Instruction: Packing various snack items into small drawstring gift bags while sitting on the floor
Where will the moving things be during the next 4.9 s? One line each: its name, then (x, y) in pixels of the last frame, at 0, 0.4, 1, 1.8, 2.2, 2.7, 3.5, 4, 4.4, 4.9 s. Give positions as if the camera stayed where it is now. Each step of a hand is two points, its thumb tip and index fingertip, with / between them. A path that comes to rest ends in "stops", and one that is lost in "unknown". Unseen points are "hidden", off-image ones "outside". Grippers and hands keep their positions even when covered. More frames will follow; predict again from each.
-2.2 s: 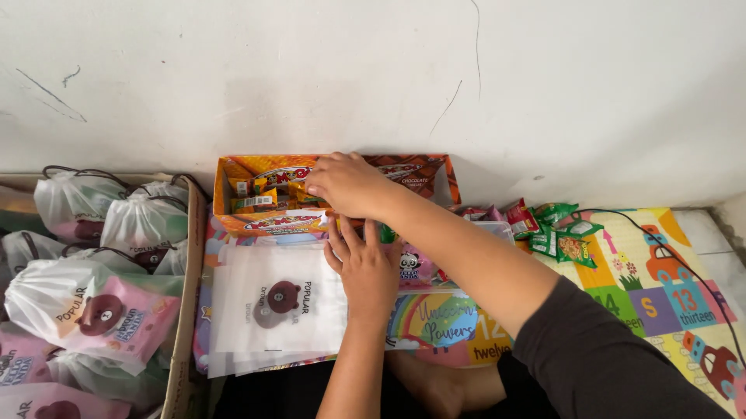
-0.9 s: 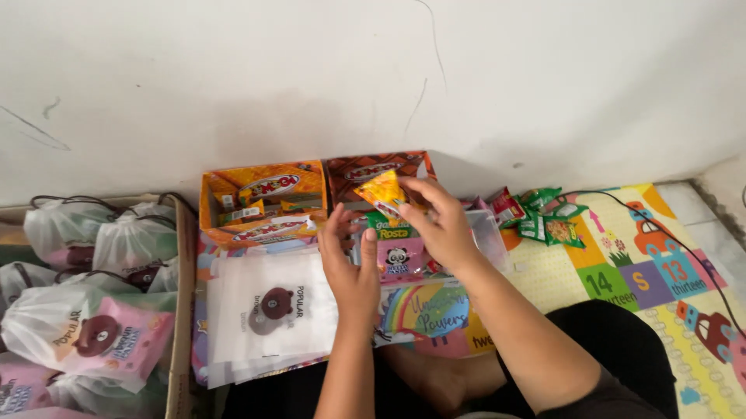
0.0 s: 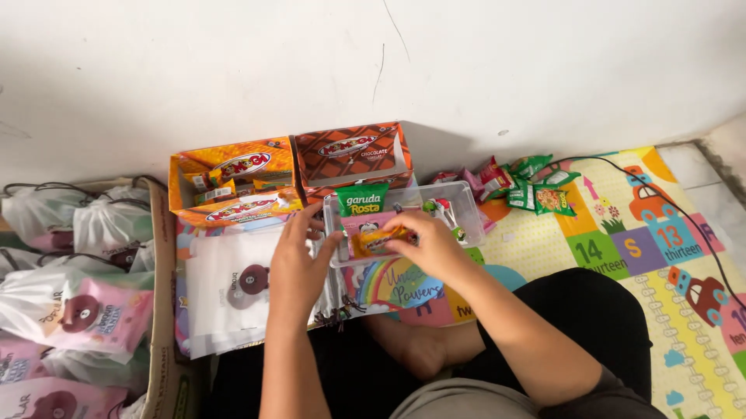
frosted drawstring bag with bear print: (251, 285) (251, 285) (266, 280) (348, 263) (332, 258) (334, 243) (370, 246) (328, 240) (324, 230) (340, 231)
green Garuda Rosta snack packet: (362, 203) (362, 203) (362, 203) (362, 203) (362, 203) (362, 203) (362, 203) (362, 203) (355, 200) (419, 184)
left hand: (341, 236)/(320, 208) (314, 274)/(295, 261) (302, 273)/(297, 270) (360, 269)/(360, 278) (358, 286)/(364, 261) (359, 282)/(363, 258) (408, 298)/(421, 278) (279, 254)/(295, 212) (279, 244)/(289, 208) (302, 250)/(311, 212)
right hand: (389, 244)/(384, 230) (379, 247)/(376, 237) (386, 242)/(382, 239) (388, 265)/(380, 248) (392, 269)/(377, 251) (398, 272)/(390, 259) (387, 266)/(388, 266) (427, 245)/(402, 240) (369, 207)/(361, 182) (439, 200)/(446, 188)

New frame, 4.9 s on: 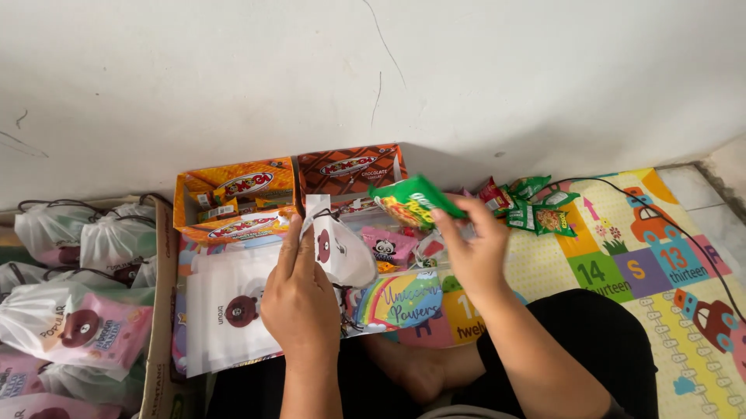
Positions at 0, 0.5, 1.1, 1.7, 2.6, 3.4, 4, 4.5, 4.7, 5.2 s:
frosted drawstring bag with bear print: (338, 248) (319, 223) (367, 234) (390, 245) (291, 210) (353, 234) (373, 245) (387, 268) (378, 251) (384, 245)
green Garuda Rosta snack packet: (416, 203) (368, 249) (368, 223) (372, 237) (264, 233) (323, 246) (339, 255) hidden hidden hidden
pink Hello Panda snack packet: (388, 247) hidden hidden hidden (388, 246) (483, 200) (412, 230) (359, 266) (350, 248) (361, 248)
left hand: (300, 267)/(309, 229) (333, 266)/(334, 232) (411, 294)/(428, 250) (314, 239)/(332, 226) (259, 251)/(257, 230) (325, 257)/(311, 236) (340, 259)/(326, 231) (382, 304)/(357, 219) (370, 278)/(330, 216) (380, 284)/(307, 200)
right hand: (434, 218)/(441, 207) (391, 269)/(388, 246) (404, 266)/(399, 259) (422, 260)/(414, 256) (405, 244)/(400, 220) (498, 204)/(502, 198) (476, 235)/(436, 226) (454, 298)/(385, 274) (441, 283)/(404, 258) (418, 259)/(412, 257)

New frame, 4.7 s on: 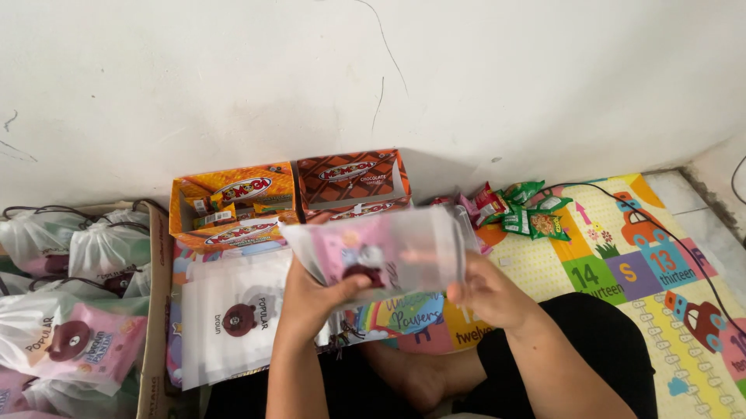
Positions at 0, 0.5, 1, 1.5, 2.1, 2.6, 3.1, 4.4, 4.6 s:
small yellow-orange snack packet: hidden hidden hidden hidden hidden hidden hidden (368, 263) (377, 249)
frosted drawstring bag with bear print: (379, 256) (385, 250) (388, 251) (386, 254) (382, 253) (370, 243) (374, 247) (326, 304) (332, 294)
green Garuda Rosta snack packet: hidden hidden hidden hidden hidden (362, 276) hidden (325, 307) (331, 300)
pink Hello Panda snack packet: (353, 253) (364, 252) (367, 244) (360, 250) (356, 248) (339, 237) (343, 241) (276, 251) (280, 253)
left hand: (371, 283)/(328, 221) (382, 289)/(305, 204) (376, 280)/(332, 216) (376, 275)/(357, 239) (367, 268)/(340, 230) (353, 264)/(324, 230) (349, 267)/(329, 228) (261, 270)/(273, 231) (270, 275)/(284, 229)
right hand: (445, 288)/(407, 262) (419, 263)/(413, 261) (419, 267)/(408, 250) (419, 268)/(400, 251) (415, 264)/(421, 283) (420, 276)/(445, 287) (409, 284)/(409, 254) (382, 263)/(377, 255) (387, 239)/(382, 239)

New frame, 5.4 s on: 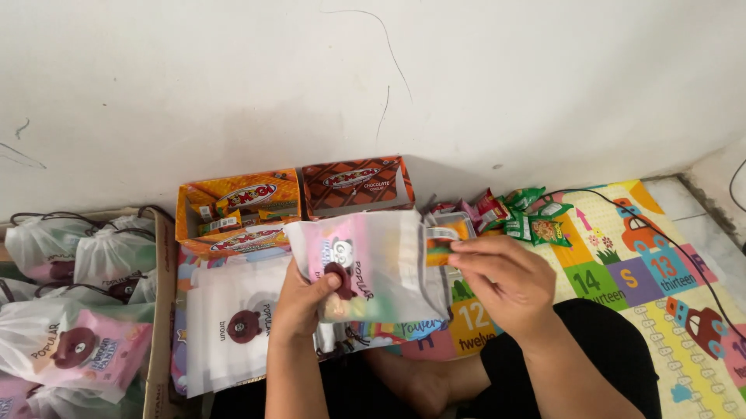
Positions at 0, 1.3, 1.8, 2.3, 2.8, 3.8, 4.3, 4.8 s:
small yellow-orange snack packet: (431, 250) (404, 238) (400, 250) hidden hidden hidden hidden (324, 269)
frosted drawstring bag with bear print: (365, 268) (378, 281) (379, 286) (392, 283) (405, 292) (372, 233) (418, 219) (373, 283)
green Garuda Rosta snack packet: (364, 300) (380, 318) hidden hidden hidden hidden hidden (369, 237)
pink Hello Panda snack packet: (336, 253) (348, 267) (350, 281) (369, 282) (378, 291) (341, 251) (387, 248) hidden
left hand: (347, 276)/(335, 244) (345, 299)/(346, 261) (357, 314)/(335, 226) (374, 311)/(355, 223) (382, 318)/(364, 226) (348, 271)/(318, 219) (369, 271)/(346, 227) (331, 268)/(330, 247)
right hand: (460, 256)/(450, 260) (440, 273)/(436, 270) (447, 269)/(434, 231) (445, 269)/(449, 260) (435, 271)/(455, 283) (468, 230)/(477, 203) (420, 257)/(432, 228) (427, 238)/(433, 198)

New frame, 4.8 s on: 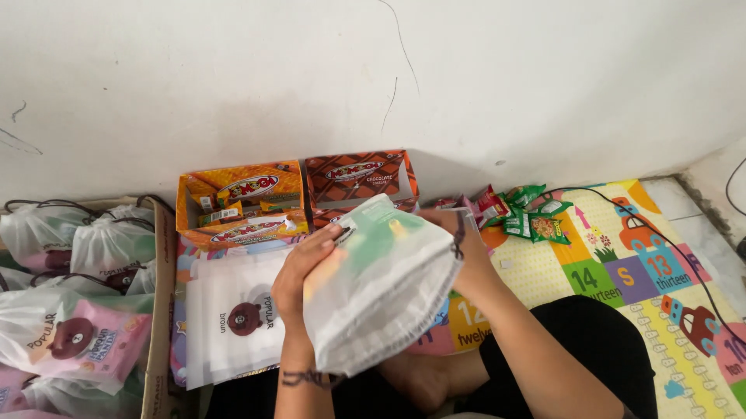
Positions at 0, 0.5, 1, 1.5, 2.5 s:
frosted drawstring bag with bear print: (379, 283) (389, 277) (392, 252) (414, 261) (405, 246)
green Garuda Rosta snack packet: (375, 235) (381, 233) (381, 226) (411, 236) (411, 248)
red and white wrapped lollipop: hidden hidden (529, 223) (465, 234) (381, 248)
left hand: (336, 267)/(335, 245) (347, 258)/(345, 244) (365, 256)/(350, 229) (369, 279)/(379, 240) (398, 267)/(379, 227)
right hand: (432, 236)/(439, 196) (436, 229)/(441, 205) (509, 233)/(536, 219) (428, 282)/(421, 274) (420, 259)/(422, 240)

